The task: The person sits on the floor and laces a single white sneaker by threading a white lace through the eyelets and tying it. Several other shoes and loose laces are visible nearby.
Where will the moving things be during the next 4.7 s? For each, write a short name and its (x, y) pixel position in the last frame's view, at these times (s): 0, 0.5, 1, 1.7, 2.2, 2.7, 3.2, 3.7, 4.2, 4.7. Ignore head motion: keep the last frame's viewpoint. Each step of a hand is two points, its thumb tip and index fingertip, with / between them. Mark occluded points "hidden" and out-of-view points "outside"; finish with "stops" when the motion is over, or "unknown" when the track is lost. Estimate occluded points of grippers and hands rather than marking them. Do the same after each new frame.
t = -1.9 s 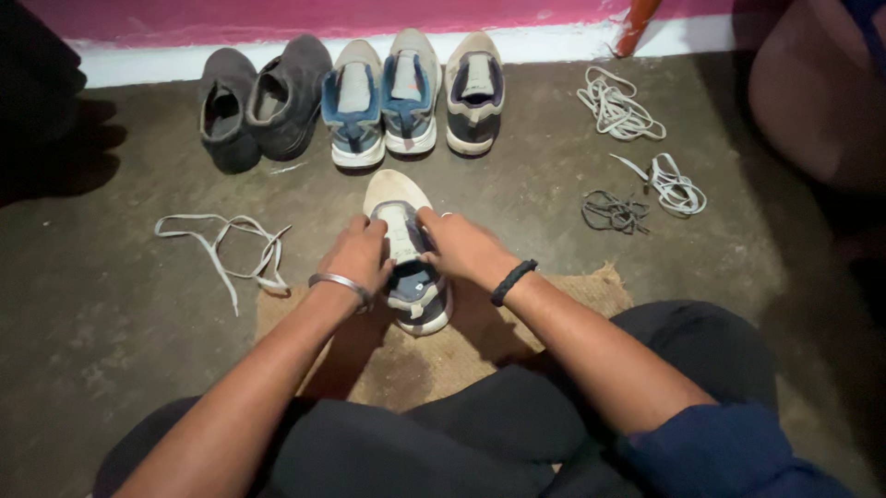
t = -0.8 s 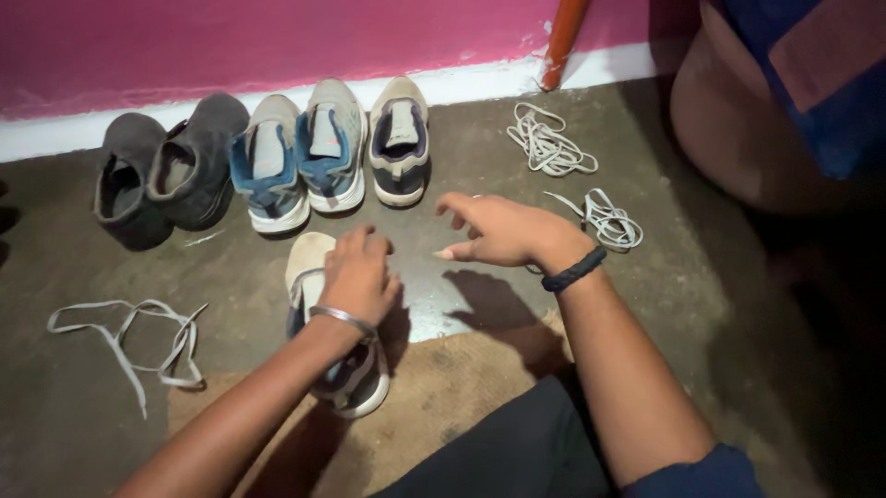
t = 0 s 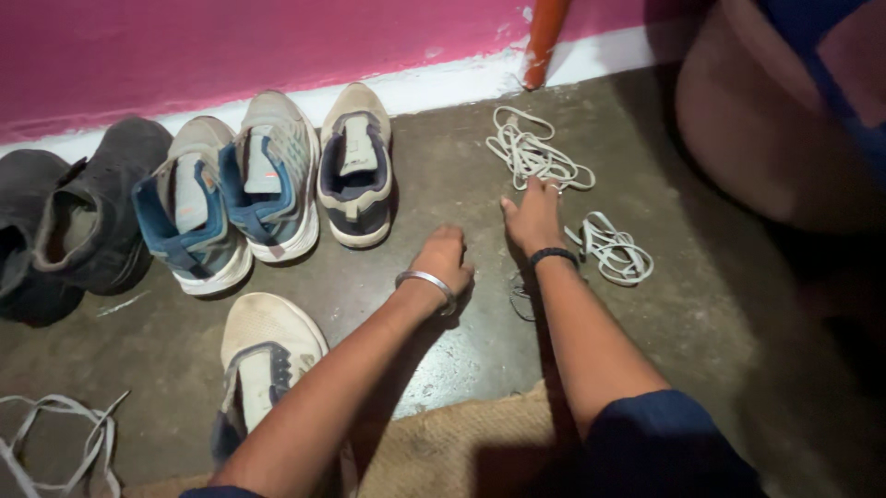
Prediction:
off-white flat shoelace: (530, 156) (532, 167) (437, 175) (312, 238) (185, 329) (233, 391) (215, 396) (235, 355) (245, 387) (315, 323)
left hand: (469, 265)/(461, 245) (471, 272)/(463, 250) (428, 192)/(445, 202) (252, 239)/(278, 246) outside outside/(47, 397) (135, 429)/(151, 420) (89, 382)/(129, 387) (140, 384)/(176, 377) (44, 376)/(82, 377)
right hand: (504, 200)/(529, 178) (513, 201)/(518, 196) (428, 136)/(432, 131) (298, 306)/(297, 209) (357, 293)/(361, 285) (331, 280)/(334, 284) (202, 417)/(177, 364) (252, 378)/(252, 374) (205, 418)/(194, 375) (309, 342)/(327, 347)

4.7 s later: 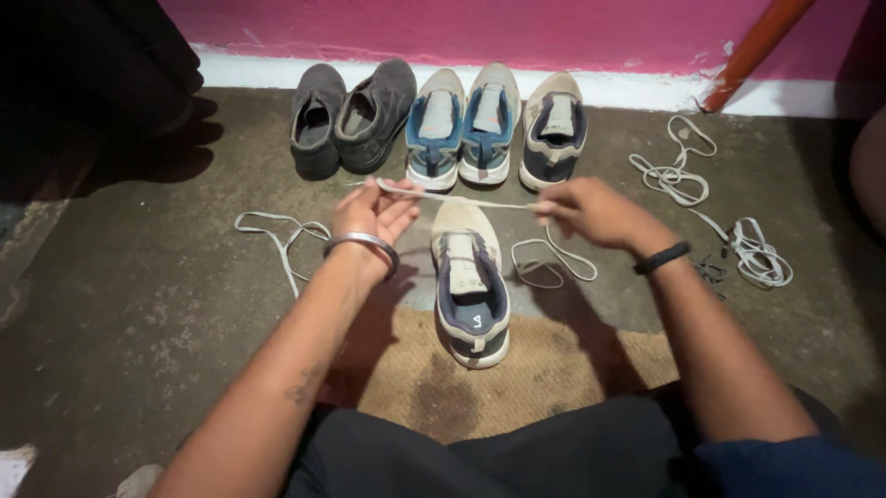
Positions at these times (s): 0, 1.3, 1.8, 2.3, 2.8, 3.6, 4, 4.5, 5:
white and navy sneaker: (469, 284) (469, 284) (469, 284) (469, 284) (469, 284) (460, 286) (451, 292) stops
off-white flat shoelace: (526, 210) (532, 202) (522, 271) (551, 250) (539, 275) (543, 276) (545, 275) (559, 263) (560, 261)
left hand: (369, 176)/(388, 185) (412, 219)/(403, 233) (465, 248)/(451, 265) (446, 236)/(435, 251) (467, 244)/(464, 241) (467, 343)/(465, 325) (453, 267)/(451, 265) (461, 256)/(466, 252) (460, 260)/(466, 253)
right hand: (541, 209)/(544, 222) (596, 167)/(609, 177) (470, 244)/(473, 259) (561, 199)/(568, 217) (469, 256)/(471, 253) (489, 266)/(492, 267) (494, 256)/(494, 257) (485, 245)/(483, 252) (486, 243)/(488, 249)

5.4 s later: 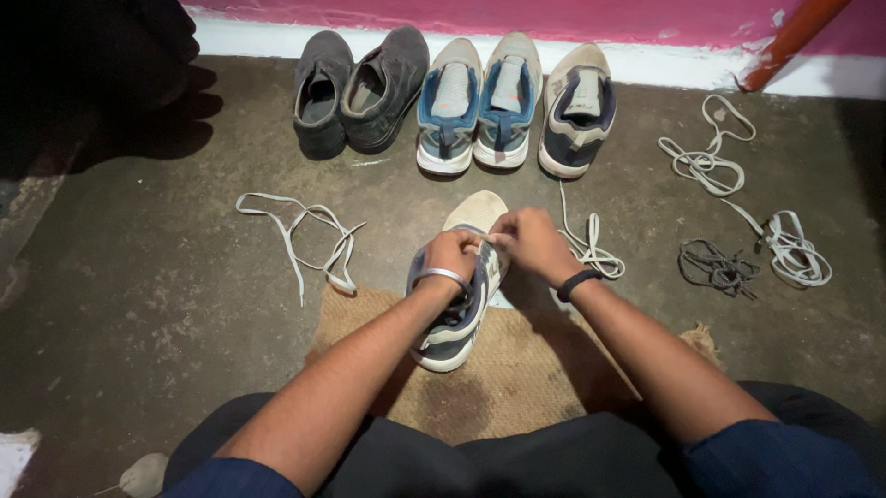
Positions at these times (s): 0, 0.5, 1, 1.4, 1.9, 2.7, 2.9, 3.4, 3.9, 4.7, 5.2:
off-white flat shoelace: (584, 253) (581, 252) (583, 251) (577, 247) (580, 249) (551, 248) (553, 251) (566, 250) (566, 252) (563, 255) (560, 258)
left hand: (472, 249)/(479, 243) (466, 248)/(470, 246) (466, 248)/(469, 248) (468, 252)/(469, 250) (462, 249)/(463, 246) (403, 276)/(404, 276) (415, 245)/(413, 247) (424, 258)/(406, 246) (417, 253)/(408, 241) (418, 265)/(408, 248) (400, 252)/(392, 244)
right hand: (492, 239)/(493, 236) (487, 243)/(489, 245) (488, 243)/(478, 231) (500, 261)/(470, 236) (497, 264)/(470, 239) (494, 254)/(479, 244) (471, 241)/(460, 237) (447, 250)/(446, 247) (447, 254)/(446, 254) (454, 253)/(454, 247) (442, 256)/(439, 246)

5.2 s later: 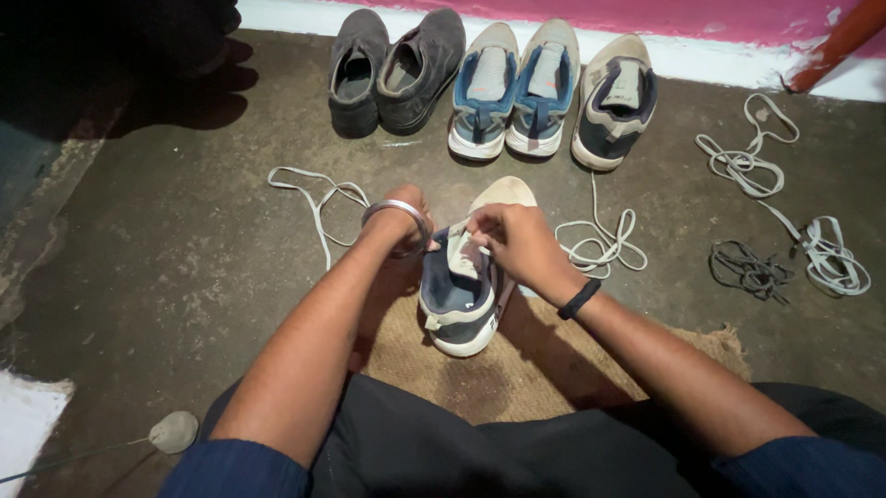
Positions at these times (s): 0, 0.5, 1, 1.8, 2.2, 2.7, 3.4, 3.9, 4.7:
white and navy sneaker: (473, 268) (478, 269) (480, 269) (485, 268) (485, 269) (483, 267) (485, 282) stops
off-white flat shoelace: (595, 246) (587, 245) (588, 245) (591, 248) (586, 247) (587, 244) (581, 244) (500, 255) (502, 256)
left hand: (429, 235)/(421, 226) (437, 250)/(430, 237) (444, 248)/(441, 238) (446, 243)/(449, 248) (424, 176)/(437, 193) (469, 226)/(453, 230) (461, 257)/(452, 251) (395, 245)/(402, 249) (473, 248)/(455, 245)
right hand: (474, 238)/(473, 229) (466, 240)/(476, 235) (469, 242)/(473, 237) (458, 253)/(465, 229) (474, 236)/(472, 232) (483, 224)/(478, 224) (494, 231)/(490, 237) stops

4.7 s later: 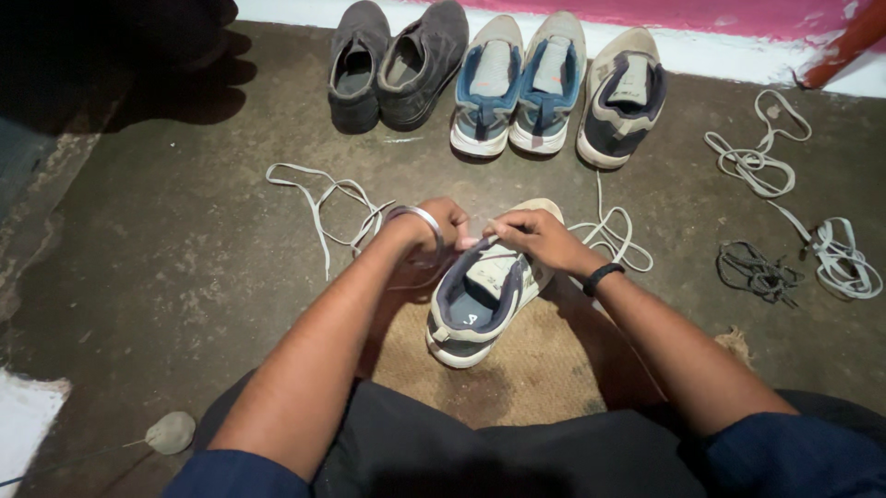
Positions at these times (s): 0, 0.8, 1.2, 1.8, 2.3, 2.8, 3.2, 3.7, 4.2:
off-white flat shoelace: (503, 255) (497, 253) (492, 251) (497, 257) (503, 254) (503, 258) (499, 255) (533, 237) (566, 219)
left hand: (473, 246)/(455, 243) (455, 217)/(441, 235) (407, 193)/(387, 180) (491, 234)/(458, 225) (492, 255)/(463, 245) (496, 260)/(479, 252) (471, 237)/(429, 242) (510, 221)/(511, 193) (537, 232)/(539, 223)
right hand: (498, 230)/(490, 237) (498, 227)/(490, 235) (497, 225)/(489, 233) (499, 230)/(497, 229) (522, 252)/(535, 242) (516, 260)/(537, 245) (517, 255)/(542, 254) (543, 225)/(563, 239) (601, 209)/(616, 239)

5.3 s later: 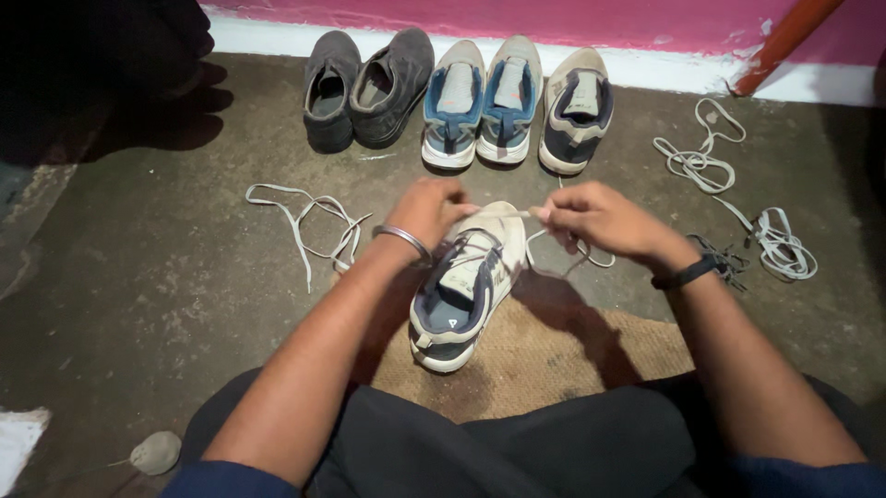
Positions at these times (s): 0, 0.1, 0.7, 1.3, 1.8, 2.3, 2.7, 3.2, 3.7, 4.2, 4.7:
off-white flat shoelace: (507, 214) (513, 221) (511, 219) (483, 211) (483, 212) (502, 228) (430, 196) (429, 178) (524, 222) (538, 234) (513, 207)
left hand: (476, 205)/(465, 198) (501, 216)/(495, 198) (493, 214)/(486, 197) (456, 209)/(443, 200) (462, 200)/(461, 196) (510, 238)/(509, 217) (361, 165)/(372, 154) (381, 115)/(378, 118) (478, 203)/(499, 172) (511, 245)/(508, 219) (489, 230)/(483, 222)
right hand: (541, 214)/(551, 237) (529, 222)/(541, 245) (536, 219)/(545, 243) (530, 219)/(540, 244) (525, 222)/(537, 247) (523, 224)/(528, 247) (537, 213)/(549, 239) (529, 217)/(535, 240) (531, 202)/(509, 215) (574, 176)/(563, 172) (554, 171)/(538, 174)

